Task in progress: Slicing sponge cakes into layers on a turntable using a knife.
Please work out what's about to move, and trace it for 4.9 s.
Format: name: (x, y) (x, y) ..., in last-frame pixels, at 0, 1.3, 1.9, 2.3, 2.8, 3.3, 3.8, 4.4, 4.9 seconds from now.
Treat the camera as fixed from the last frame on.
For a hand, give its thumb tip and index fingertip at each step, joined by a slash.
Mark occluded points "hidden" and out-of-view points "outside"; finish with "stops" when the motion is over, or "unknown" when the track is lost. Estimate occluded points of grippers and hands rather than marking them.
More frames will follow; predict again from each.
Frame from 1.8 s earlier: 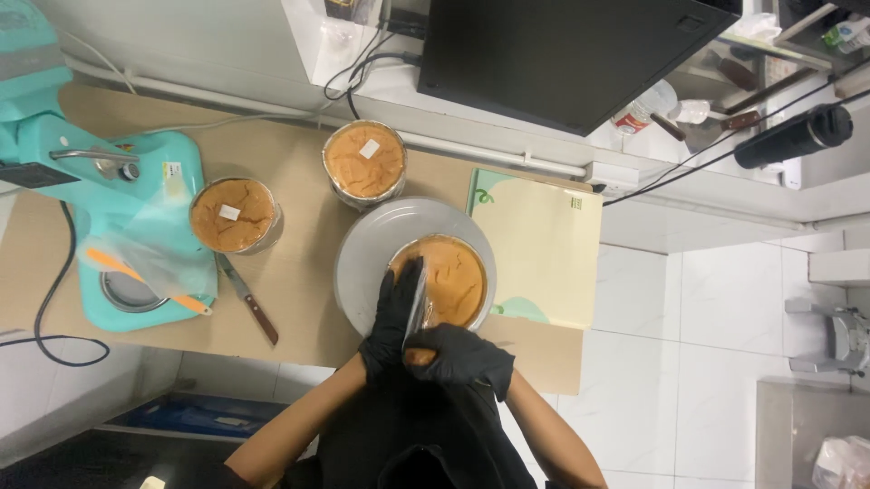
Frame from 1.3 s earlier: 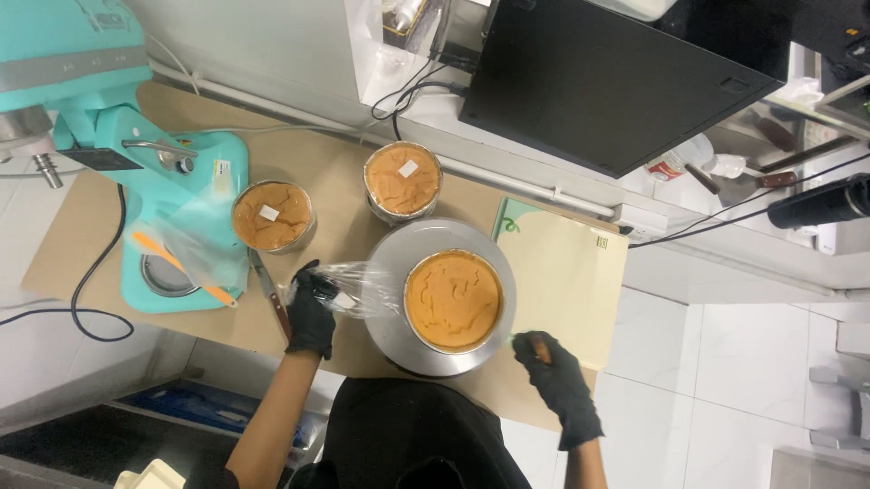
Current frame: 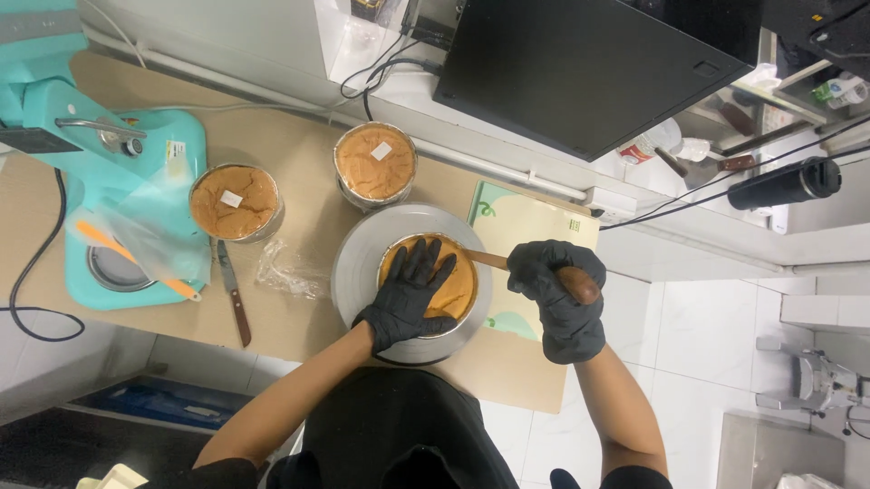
long serrated knife with wooden handle: (523, 269) (519, 292) (520, 295) (519, 302) (511, 270) (516, 293) (516, 286) stops
left hand: (450, 321)/(449, 258) (467, 308)/(441, 248) (445, 321)/(461, 263) (453, 313)/(453, 257) (463, 293)/(444, 240) (457, 314)/(475, 271) (462, 297)/(467, 256) (446, 311)/(471, 269) (461, 300)/(468, 256)
right hand: (529, 268)/(524, 264) (523, 279)/(518, 285) (527, 283)/(522, 280) (514, 278)/(513, 284) (493, 258)/(500, 262) (492, 275)/(504, 280) (490, 273)/(502, 281) (516, 270)/(521, 269) (501, 263)/(508, 273)

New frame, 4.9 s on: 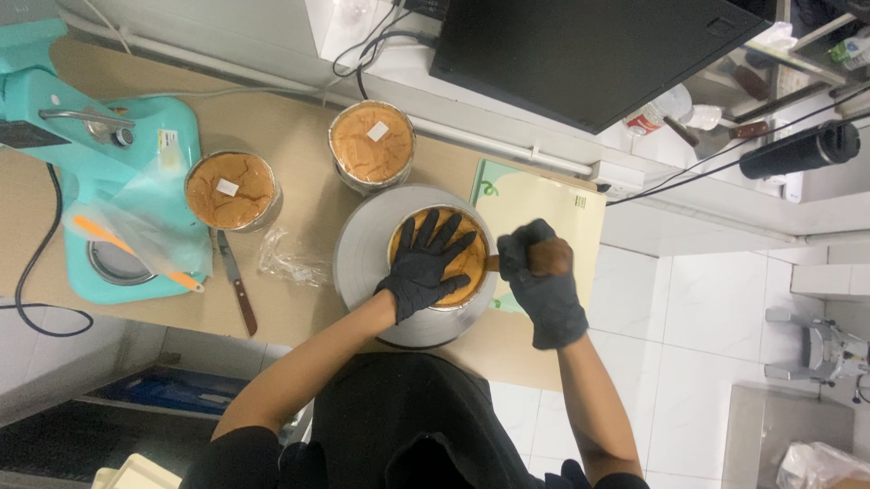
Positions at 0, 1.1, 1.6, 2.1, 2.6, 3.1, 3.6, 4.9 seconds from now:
long serrated knife with wooden handle: (523, 261) (525, 279) (515, 277) (518, 278) (522, 284) (522, 270) (529, 283) (559, 305)
round metal cake pan: (438, 258) (431, 268) (434, 265) (437, 264) (441, 271) (442, 264) (444, 272) (454, 288)
left hand: (465, 282)/(470, 238) (461, 290)/(469, 246) (473, 275)/(467, 229) (462, 273)/(449, 224) (468, 291)/(474, 246) (475, 279)/(466, 233) (471, 285)/(479, 240) (424, 265)/(433, 267)
right hand: (503, 243)/(511, 252) (516, 265)/(524, 265) (500, 253)/(505, 265) (498, 259)/(505, 267) (497, 259)/(507, 269) (502, 253)/(516, 260) (518, 261)/(531, 263) (536, 306)/(537, 294)

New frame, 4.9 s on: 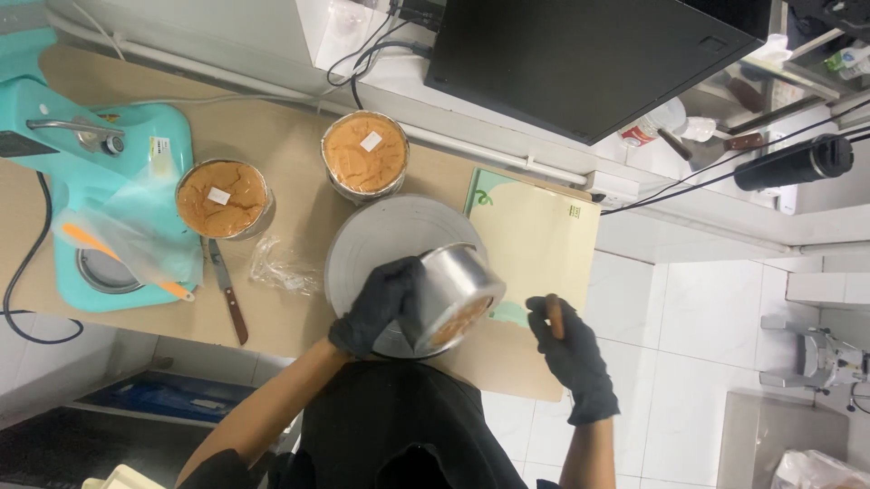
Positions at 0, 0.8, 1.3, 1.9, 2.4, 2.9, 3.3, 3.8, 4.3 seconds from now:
long serrated knife with wooden handle: (555, 316) (466, 263) (471, 279) (527, 308) (528, 302) (535, 344) (538, 334) (567, 286) (580, 317)
round metal cake pan: (450, 297) (425, 284) (430, 288) (430, 289) (429, 287) (435, 286) (433, 277) (389, 237) (261, 284)
crumb-coated round pan base: (459, 322) (426, 284) (433, 290) (435, 292) (411, 275) (427, 277) (422, 276) (411, 258) (411, 258)
left hand: (419, 274)/(429, 276) (416, 270)/(395, 236) (430, 298)/(433, 256) (453, 305)/(455, 269) (457, 286)/(454, 281) (453, 325)/(445, 294) (455, 352)/(450, 319) (387, 306)/(394, 277) (224, 320)/(246, 299)
right hand: (531, 317)/(532, 305) (442, 280)/(467, 272) (453, 287)/(469, 270) (460, 283)/(476, 261) (461, 284)/(469, 242) (460, 314)/(491, 256) (468, 298)/(489, 244) (532, 278)/(536, 256) (565, 312)/(582, 299)

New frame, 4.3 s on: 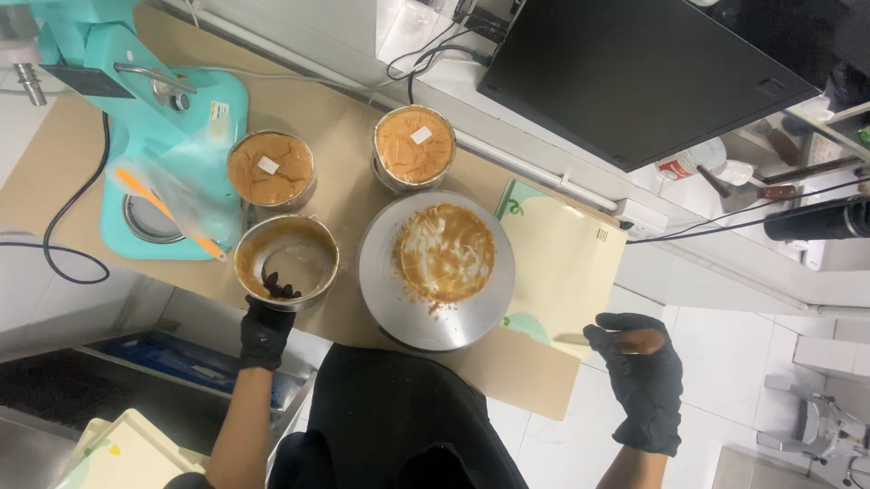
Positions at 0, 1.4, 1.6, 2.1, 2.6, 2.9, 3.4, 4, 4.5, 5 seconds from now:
long serrated knife with wooden handle: (605, 341) (490, 312) (490, 311) (488, 309) (478, 316) (463, 313) (473, 304) (486, 324) (452, 327) (482, 339)
crumb-coated round pan base: (443, 253) (452, 261) (451, 263) (456, 265) (454, 262) (453, 262) (455, 261) (457, 264) (464, 265) (468, 264)
left hand: (246, 289)/(270, 274) (413, 230)/(411, 211) (412, 231)/(407, 204) (424, 234)/(425, 210) (419, 234)/(418, 210) (410, 245)/(397, 225) (423, 228)/(426, 206) (408, 249)/(399, 226) (422, 294)/(388, 268) (425, 227)/(430, 204)
right hand: (591, 333)/(609, 323) (484, 362)/(495, 325) (481, 361)/(493, 325) (485, 354)/(493, 318) (474, 368)/(482, 327) (458, 353)/(467, 319) (484, 334)/(470, 334) (505, 366)/(493, 356) (461, 361)/(453, 360) (493, 386)/(480, 373)

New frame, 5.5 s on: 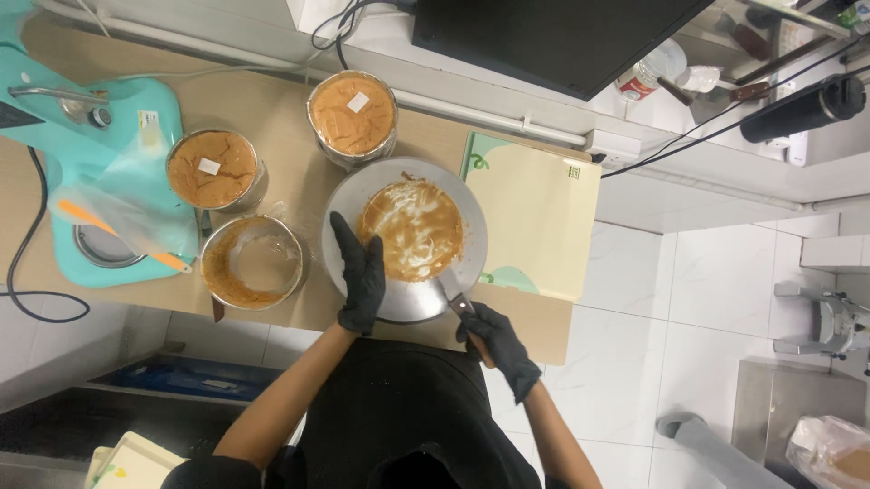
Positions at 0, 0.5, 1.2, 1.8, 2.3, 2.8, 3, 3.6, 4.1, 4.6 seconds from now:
long serrated knife with wooden handle: (449, 283) (448, 285) (460, 269) (469, 259) (491, 255) (496, 260) (500, 261) (482, 280) (481, 290) (486, 306)
crumb-coated round pan base: (411, 230) (409, 227) (418, 216) (261, 196) (254, 262) (255, 261) (258, 257) (263, 250) stops
left hand: (373, 238)/(337, 214) (368, 217)/(356, 194) (390, 270)/(400, 236) (212, 243)/(205, 232) (216, 287)/(221, 286) (257, 274)/(244, 243) (284, 276)/(285, 259) (429, 258)/(435, 209) (447, 255)/(453, 204) (443, 249)/(444, 198)
right hand: (468, 320)/(460, 321) (456, 313)/(445, 310) (484, 290)/(466, 283) (498, 311)/(484, 292) (513, 299)/(499, 286) (518, 305)/(503, 293) (520, 307)/(506, 297) (499, 324)/(483, 314) (493, 329)/(481, 316) (504, 357)/(495, 338)

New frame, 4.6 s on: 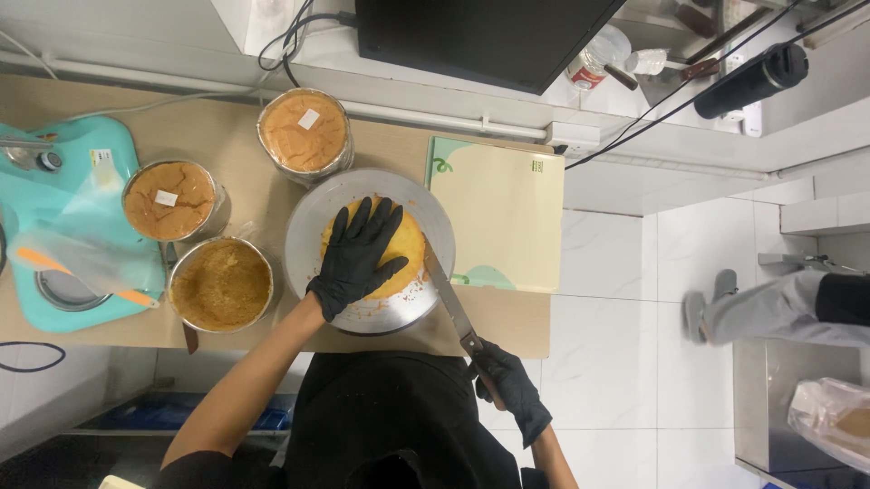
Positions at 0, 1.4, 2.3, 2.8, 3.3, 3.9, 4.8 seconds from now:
long serrated knife with wooden handle: (457, 312) (465, 298) (439, 286) (438, 296) (439, 311) stops
left hand: (402, 261)/(396, 212) (356, 256)/(362, 226) (402, 264)/(390, 210) (404, 260)/(386, 208) (402, 250)/(374, 205) (398, 243)/(368, 205) (382, 256)/(361, 217)
right hand: (479, 362)/(469, 343) (484, 368)/(482, 331) (455, 331)/(443, 317) (456, 340)/(448, 324) (458, 354)/(453, 336) (459, 357)/(453, 338) (463, 373)/(456, 350)

